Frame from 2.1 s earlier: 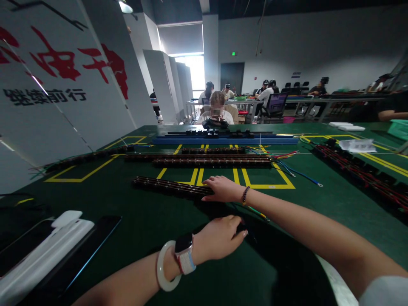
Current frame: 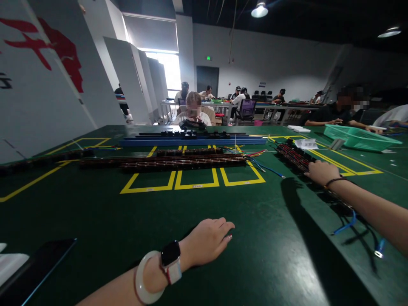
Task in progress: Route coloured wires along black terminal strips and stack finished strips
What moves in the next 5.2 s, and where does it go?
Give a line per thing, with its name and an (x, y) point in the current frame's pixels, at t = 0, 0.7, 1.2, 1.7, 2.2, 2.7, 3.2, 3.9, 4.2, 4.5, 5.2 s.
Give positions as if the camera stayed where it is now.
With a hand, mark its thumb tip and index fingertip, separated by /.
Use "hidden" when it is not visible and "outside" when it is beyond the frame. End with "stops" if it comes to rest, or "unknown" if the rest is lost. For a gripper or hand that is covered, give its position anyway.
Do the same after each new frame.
black terminal strip with coloured wires: (185, 165) (186, 162) (187, 177) (173, 178) (109, 195) (116, 194) (120, 193) (116, 193) (115, 194) (119, 196) (118, 198)
left hand: (231, 238)/(235, 229) (229, 239)/(233, 232) (229, 234)/(232, 227) (230, 235)/(232, 231) (229, 237)/(232, 231) (227, 228)/(231, 228) (227, 236)/(231, 231) (215, 205)/(225, 222) (207, 198)/(227, 224) (208, 198)/(225, 216) (208, 201)/(212, 202)
right hand: (304, 172)/(310, 170) (248, 162)/(246, 158) (251, 187)/(248, 175) (230, 184)/(231, 177) (177, 200)/(176, 188) (196, 205)/(199, 195) (197, 203)/(200, 205) (196, 193)/(198, 202) (202, 198)/(202, 205) (206, 203)/(209, 207) (210, 210)/(207, 204)

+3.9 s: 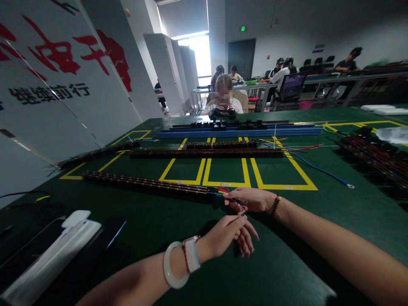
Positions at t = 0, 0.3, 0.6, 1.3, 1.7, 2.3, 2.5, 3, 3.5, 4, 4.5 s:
left hand: (247, 217)/(258, 239) (236, 205)/(261, 242) (239, 205)/(259, 230) (237, 208)/(242, 209) (240, 209)/(244, 214) (241, 208)/(247, 211) (241, 210)/(247, 215) (239, 211)/(243, 225) (240, 212)/(245, 224) (238, 212)/(243, 218) (236, 211)/(244, 221)
right hand: (225, 196)/(226, 205) (230, 203)/(231, 210) (235, 208)/(239, 213) (239, 217)/(237, 209) (241, 218)/(247, 217) (242, 206)/(253, 215) (241, 199)/(250, 208) (241, 187)/(246, 197) (241, 193)/(253, 203) (242, 228)/(252, 231) (231, 195)/(241, 198)

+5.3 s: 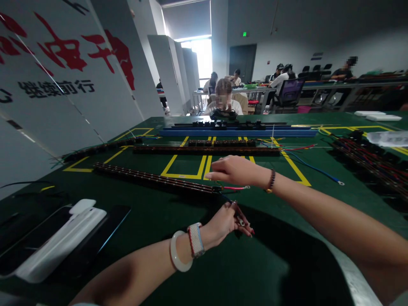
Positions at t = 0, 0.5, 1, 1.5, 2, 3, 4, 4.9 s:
black terminal strip with coloured wires: (157, 180) (159, 179) (160, 180) (163, 180) stops
left hand: (236, 202)/(242, 212) (235, 199)/(240, 212) (233, 211)/(221, 224) (228, 200)/(234, 220) (229, 188)/(246, 210) (238, 201)/(244, 201) (240, 202)/(249, 203) (241, 202)/(244, 214)
right hand: (208, 178)/(220, 178) (238, 186)/(247, 195) (238, 186)/(247, 195) (239, 186)/(247, 195) (239, 187)/(248, 197) (247, 205)/(244, 207) (243, 207)/(243, 212) (242, 184)/(246, 191)

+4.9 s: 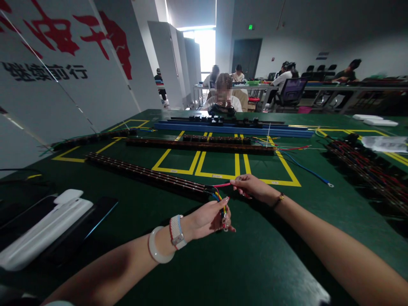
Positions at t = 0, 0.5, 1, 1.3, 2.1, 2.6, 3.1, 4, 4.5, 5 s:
left hand: (228, 199)/(229, 212) (226, 199)/(232, 210) (225, 201)/(234, 210) (225, 201)/(230, 211) (224, 202)/(228, 211) (224, 201)/(226, 215) (224, 208)/(213, 220) (215, 187)/(228, 206) stops
right hand: (231, 182)/(235, 189) (235, 186)/(251, 195) (231, 202)/(241, 207) (220, 192)/(230, 194) (196, 176)/(213, 177) (231, 187)/(238, 195) (231, 187)/(236, 195) (221, 202)/(220, 198) (217, 204)/(212, 193) (225, 193)/(214, 184)

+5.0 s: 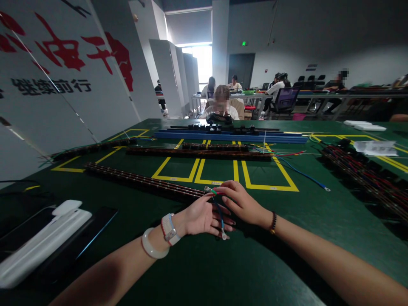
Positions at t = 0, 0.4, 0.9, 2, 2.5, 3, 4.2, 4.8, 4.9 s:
black terminal strip with coloured wires: (149, 184) (149, 184) (150, 184) (149, 184) (147, 184) (144, 184) (141, 186) (143, 184) (144, 183)
left hand: (214, 192)/(230, 214) (215, 195)/(226, 211) (219, 199)/(228, 203) (225, 205)/(231, 208) (224, 205)/(227, 218) (223, 204)/(230, 214) (222, 208)/(227, 215) stops
right hand: (224, 199)/(214, 191) (230, 184)/(227, 187) (220, 213)/(215, 212) (232, 206)/(231, 206) (227, 181)/(231, 190) (224, 176)/(231, 189) (208, 188)/(217, 192) (203, 178)/(217, 183) (220, 170)/(226, 176)

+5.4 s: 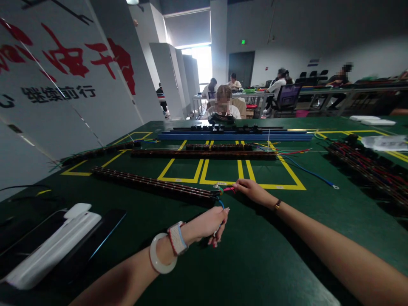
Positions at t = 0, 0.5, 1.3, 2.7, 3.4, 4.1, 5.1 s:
left hand: (230, 209)/(227, 227) (235, 212)/(226, 227) (230, 208)/(237, 221) (233, 207)/(244, 211) (232, 207)/(237, 208) (233, 207)/(238, 213) (232, 205)/(238, 220)
right hand: (233, 185)/(237, 192) (234, 184)/(235, 189) (232, 194)/(228, 194) (232, 206)/(240, 213) (235, 220)/(228, 206) (239, 217)/(246, 220) (242, 183)/(248, 187)

